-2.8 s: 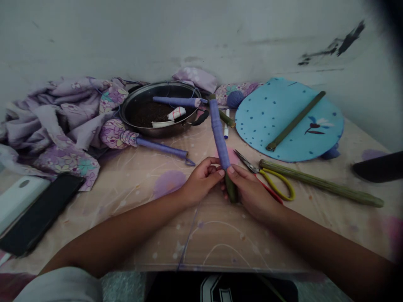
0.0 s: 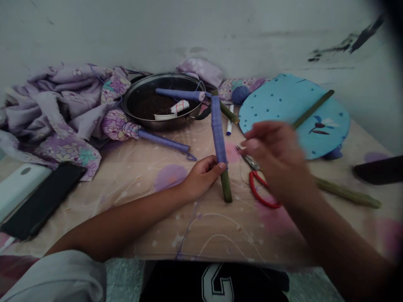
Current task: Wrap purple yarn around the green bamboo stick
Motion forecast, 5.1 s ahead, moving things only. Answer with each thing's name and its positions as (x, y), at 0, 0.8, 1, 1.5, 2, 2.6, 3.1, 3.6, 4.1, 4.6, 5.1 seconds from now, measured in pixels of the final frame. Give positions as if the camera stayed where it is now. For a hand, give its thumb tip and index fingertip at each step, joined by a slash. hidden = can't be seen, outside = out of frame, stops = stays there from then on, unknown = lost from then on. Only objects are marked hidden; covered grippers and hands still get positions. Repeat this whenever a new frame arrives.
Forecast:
green bamboo stick wrapped in purple yarn: (220, 147) (225, 150) (223, 150) (227, 154) (226, 155) (225, 154) (228, 161) (228, 161) (228, 162) (227, 159) (224, 158)
left hand: (229, 163)/(226, 168) (233, 170)/(233, 168) (233, 168)/(230, 169) (232, 170)/(230, 173) (234, 172)/(231, 171) (232, 171)/(228, 169) (231, 169)/(227, 167) (231, 170)/(229, 166) stops
right hand: (239, 148)/(242, 137) (232, 168)/(227, 166) (229, 169)/(225, 169) (232, 169)/(227, 172) (232, 172)/(228, 171) (231, 173)/(227, 172) (231, 169)/(227, 174) (228, 170)/(224, 171) (229, 169)/(227, 176) stops

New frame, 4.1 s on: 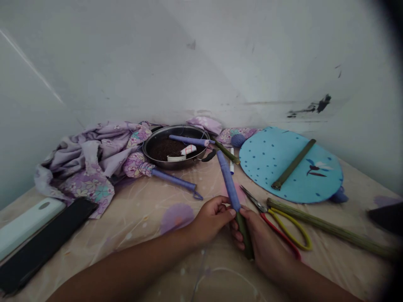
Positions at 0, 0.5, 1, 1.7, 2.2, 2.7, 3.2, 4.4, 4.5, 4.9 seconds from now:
right hand: (236, 209)/(235, 217) (238, 212)/(237, 218) (237, 211)/(235, 219) (237, 213)/(234, 213) (238, 217)/(235, 215) (237, 214)/(235, 213) (237, 214)/(234, 210) (239, 213)/(235, 209) stops

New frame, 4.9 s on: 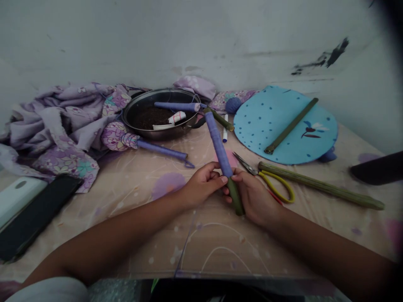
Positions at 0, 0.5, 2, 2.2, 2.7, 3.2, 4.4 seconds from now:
right hand: (231, 179)/(226, 174) (232, 178)/(227, 174) (230, 180)/(224, 176) (229, 184)/(224, 176) (229, 183)/(222, 176) (230, 182)/(224, 181) (230, 177)/(226, 183)

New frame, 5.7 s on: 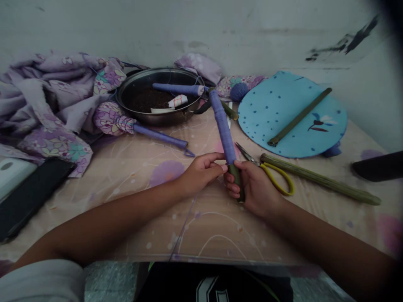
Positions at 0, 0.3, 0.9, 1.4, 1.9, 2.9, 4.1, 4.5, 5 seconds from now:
green bamboo stick wrapped in purple yarn: (227, 144) (230, 143) (224, 144) (221, 144) (224, 145) (221, 145) (221, 144) (218, 143) (222, 144)
left hand: (231, 168)/(234, 158) (230, 167)/(235, 158) (229, 163)/(232, 161) (232, 167)/(231, 165) (232, 168)/(235, 162) (234, 170)/(233, 164) (233, 172)/(231, 167) (236, 171)/(228, 167) (235, 169)/(231, 164)

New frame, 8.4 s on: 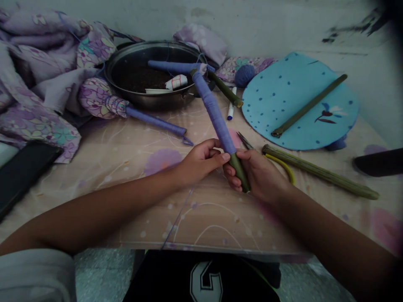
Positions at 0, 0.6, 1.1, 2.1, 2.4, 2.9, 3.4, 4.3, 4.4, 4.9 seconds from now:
green bamboo stick wrapped in purple yarn: (221, 132) (218, 130) (220, 129) (309, 66) (317, 44) hidden hidden (227, 118) (228, 117) (223, 123)
purple yarn strand: (186, 198) (187, 198) (187, 199) (200, 188) (204, 183) (215, 164) (198, 184) (203, 194) (201, 193) (191, 200)
left hand: (236, 156)/(230, 152) (233, 158)/(230, 151) (235, 160)/(231, 152) (232, 160)/(232, 157) (231, 160)/(232, 157) (231, 163)/(234, 160) (228, 159)/(224, 142) (232, 157)/(229, 154) (227, 154)/(227, 155) (230, 155)/(226, 156)
right hand: (234, 155)/(228, 162) (231, 158)/(229, 161) (234, 158)/(232, 158) (306, 99)/(298, 95) (320, 68)/(300, 76) unknown

